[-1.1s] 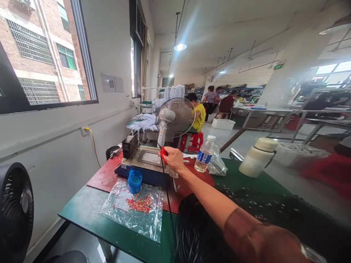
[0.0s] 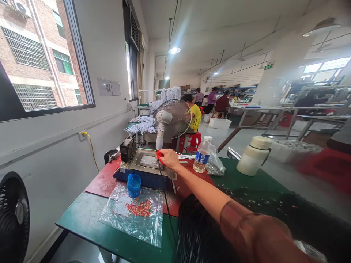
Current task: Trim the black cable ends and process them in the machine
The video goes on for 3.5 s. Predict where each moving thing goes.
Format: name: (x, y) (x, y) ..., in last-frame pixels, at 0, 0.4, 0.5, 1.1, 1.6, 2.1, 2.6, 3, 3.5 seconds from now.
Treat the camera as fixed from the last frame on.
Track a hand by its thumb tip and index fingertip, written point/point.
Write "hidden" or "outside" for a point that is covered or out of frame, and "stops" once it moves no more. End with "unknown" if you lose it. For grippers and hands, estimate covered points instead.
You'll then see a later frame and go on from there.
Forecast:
left hand: (113, 201)/(120, 198) (112, 228)/(118, 223) (113, 230)/(117, 227) (112, 219)/(120, 213) (111, 215)/(119, 210) (112, 214)/(120, 211) (115, 193)/(123, 190) (117, 167)/(123, 166) (116, 158)/(123, 160)

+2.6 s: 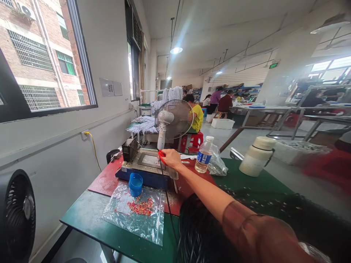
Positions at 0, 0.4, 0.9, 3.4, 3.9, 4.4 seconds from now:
red-handled scissors: (161, 153) (161, 154) (161, 154) (165, 181) (219, 174) hidden
single black cable: (168, 201) (168, 201) (167, 201) (160, 220) hidden hidden
left hand: (118, 191)/(125, 189) (120, 166)/(125, 166) (118, 158)/(125, 159) unknown
right hand: (159, 155)/(162, 158) (159, 156)/(162, 159) (158, 156)/(161, 159) (154, 176)/(161, 184) (217, 175)/(220, 179) unknown

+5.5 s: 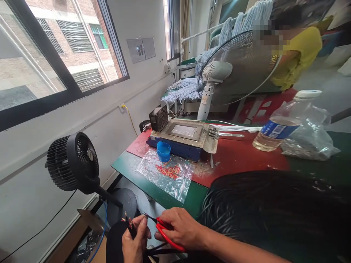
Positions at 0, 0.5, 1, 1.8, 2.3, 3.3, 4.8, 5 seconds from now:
red-handled scissors: (163, 229) (165, 227) (168, 217) (168, 221) stops
bunch of black cables with stripped ends: (133, 230) (135, 229) (142, 233) stops
left hand: (145, 218)/(145, 217) (147, 218)/(148, 217) (156, 223)/(159, 229) (156, 227)/(161, 241) (157, 228)/(162, 241) (154, 223)/(155, 221) (155, 225)/(158, 231) (155, 225)/(158, 233)
right hand: (157, 235)/(169, 236) (159, 228)/(171, 235) (158, 218)/(167, 231) (160, 219)/(172, 243) (158, 221)/(169, 244) (156, 223)/(164, 239) (157, 217)/(165, 236) (157, 219)/(166, 237)

